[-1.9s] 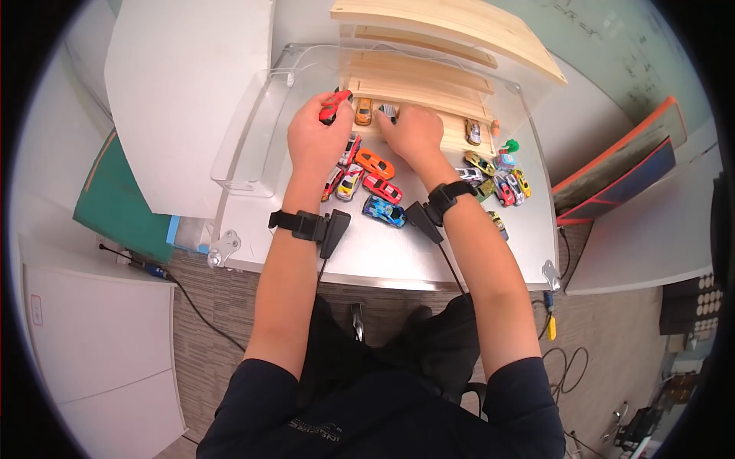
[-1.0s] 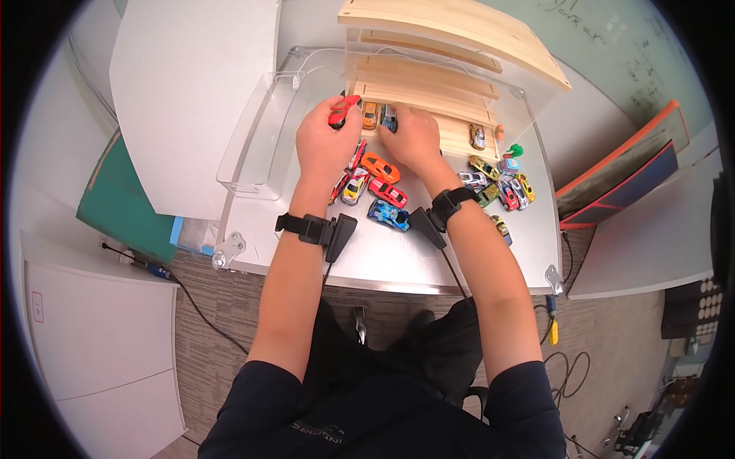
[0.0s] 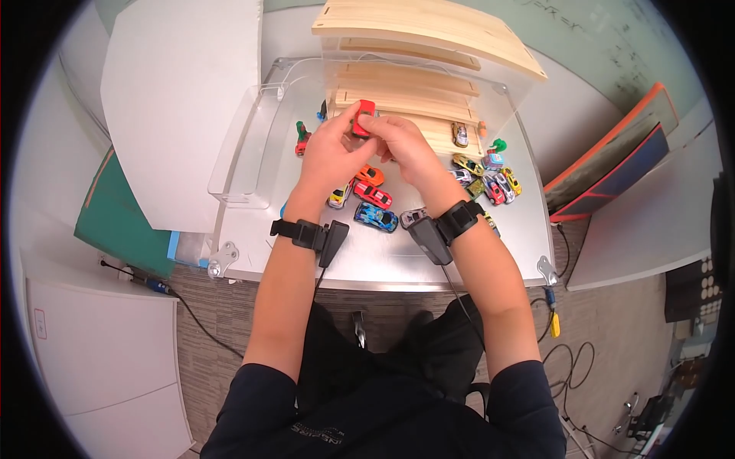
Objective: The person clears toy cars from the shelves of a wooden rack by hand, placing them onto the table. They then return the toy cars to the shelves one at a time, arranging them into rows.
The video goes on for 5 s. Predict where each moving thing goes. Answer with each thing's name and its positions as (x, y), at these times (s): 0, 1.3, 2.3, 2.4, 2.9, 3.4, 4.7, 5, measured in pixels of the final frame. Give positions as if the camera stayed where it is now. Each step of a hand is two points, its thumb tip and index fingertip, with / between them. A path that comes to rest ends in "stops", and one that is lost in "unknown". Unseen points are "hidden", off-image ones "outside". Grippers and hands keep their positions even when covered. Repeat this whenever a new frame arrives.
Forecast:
red toy car: (364, 118) (390, 122) (389, 122) (390, 121) (389, 124) (390, 125) (406, 128) (404, 129)
left hand: (371, 139)/(358, 107) (353, 128)/(345, 119) stops
right hand: (364, 117)/(371, 137) (382, 136)/(403, 136) (380, 136)/(406, 142) (385, 134)/(410, 140) (394, 130)/(401, 116) (404, 127)/(408, 119) (413, 141)/(421, 137) (407, 139)/(419, 140)

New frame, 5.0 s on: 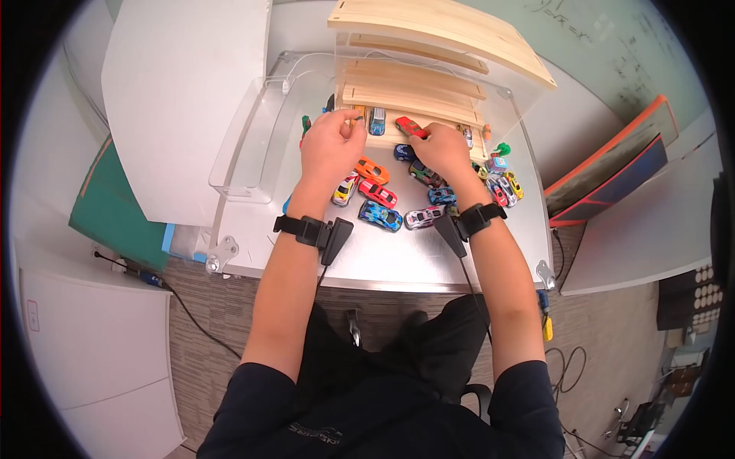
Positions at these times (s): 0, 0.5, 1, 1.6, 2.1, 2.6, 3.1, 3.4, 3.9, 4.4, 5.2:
left hand: (361, 126)/(354, 117) (361, 125)/(355, 116) (362, 124)/(355, 116) (354, 137)/(348, 128) (356, 133)/(351, 125) (365, 125)/(351, 138) (365, 137)/(348, 156) stops
right hand: (413, 139)/(424, 140) (391, 134)/(412, 137) (389, 138)/(411, 139) (404, 138)/(419, 133) (501, 138)/(495, 142) (519, 153)/(512, 164) (526, 162)/(519, 169) (537, 160)/(527, 170) (534, 159)/(526, 175) (527, 160)/(521, 172) (521, 160)/(517, 171)

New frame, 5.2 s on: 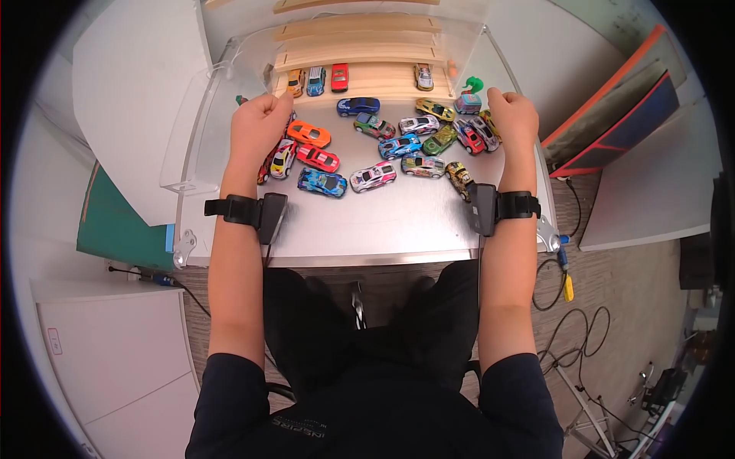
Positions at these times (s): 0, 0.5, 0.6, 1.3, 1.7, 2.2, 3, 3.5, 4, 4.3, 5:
green camouflage toy car: (440, 140) (440, 140) (440, 140) (440, 140) (439, 141) (433, 128) (412, 111) (366, 75) (360, 76) (360, 76) (332, 70)
tan and black camouflage toy car: (461, 179) (461, 179) (461, 179) (461, 179) (461, 179) (461, 179) (461, 179) (461, 179) (461, 179) (463, 174) (409, 82)
left hand: (290, 96)/(281, 122) (290, 94)/(279, 122) (290, 94)/(280, 122) (288, 94)/(280, 119) (289, 94)/(280, 119) (292, 85)/(291, 103) (412, 123)/(413, 98) (373, 78)/(361, 59) (368, 74)/(355, 63) (368, 75)/(354, 63) (339, 64)/(321, 57)
right hand: (494, 93)/(494, 108) (493, 94)/(493, 109) (493, 95)/(493, 109) (454, 144)/(448, 127) (449, 154)/(448, 129) (442, 143)/(443, 125) (433, 125)/(433, 117) (466, 97)/(472, 111) (455, 183)/(480, 169) (463, 186)/(471, 168) (415, 92)/(416, 75)

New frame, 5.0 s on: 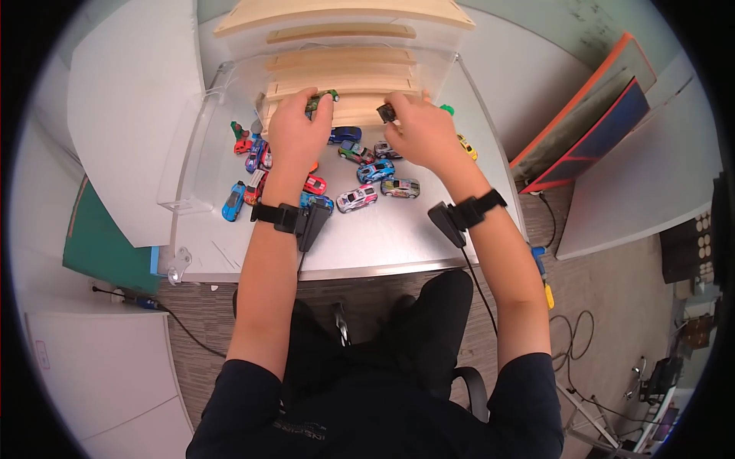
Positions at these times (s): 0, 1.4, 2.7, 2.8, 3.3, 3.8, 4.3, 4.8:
green camouflage toy car: (322, 102) (339, 104) (348, 113) stops
tan and black camouflage toy car: (388, 112) (373, 110) stops
left hand: (329, 97)/(313, 90) (350, 100)/(335, 97) (359, 128)/(341, 113) (356, 125)/(346, 104) (348, 126)/(351, 102) (349, 118)/(349, 98) (327, 91)/(321, 99) (348, 121)/(330, 144)
right hand: (394, 122)/(395, 107) (403, 118)/(402, 115) (407, 119)/(408, 118) (409, 119)/(409, 119) (410, 119)/(410, 119) (408, 120)/(408, 120) stops

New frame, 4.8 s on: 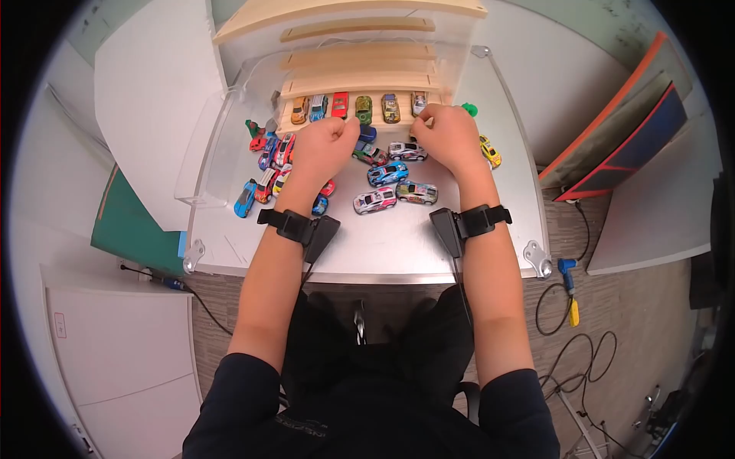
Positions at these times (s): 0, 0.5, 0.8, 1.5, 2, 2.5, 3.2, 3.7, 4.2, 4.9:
left hand: (357, 121)/(340, 145) (362, 128)/(350, 139) (364, 139)/(353, 144) (367, 141)/(349, 151) (366, 143)/(349, 152) (364, 142)/(353, 149) (366, 149)/(359, 151) stops
right hand: (421, 122)/(423, 124) (418, 124)/(421, 127) (418, 123)/(422, 126) (419, 124)/(422, 126) (418, 125)/(422, 128) (415, 137)/(418, 139) (403, 148)/(410, 149) (416, 130)/(426, 134) (415, 137)/(428, 140) (386, 117)/(392, 105)

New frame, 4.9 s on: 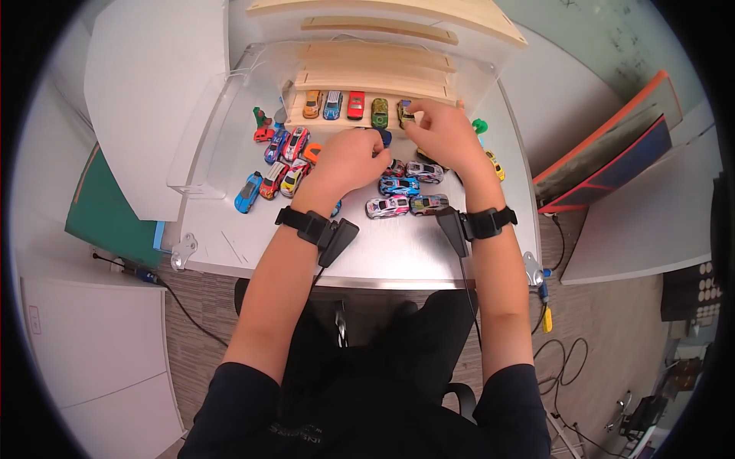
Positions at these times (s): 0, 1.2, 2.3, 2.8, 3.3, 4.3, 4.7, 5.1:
right hand: (410, 124)/(415, 113) (382, 118)/(386, 108) (395, 98)/(398, 89) (405, 111)/(423, 114) (397, 113)/(418, 118) (423, 109)/(431, 111) (409, 128)/(409, 105) (412, 120)/(408, 101)

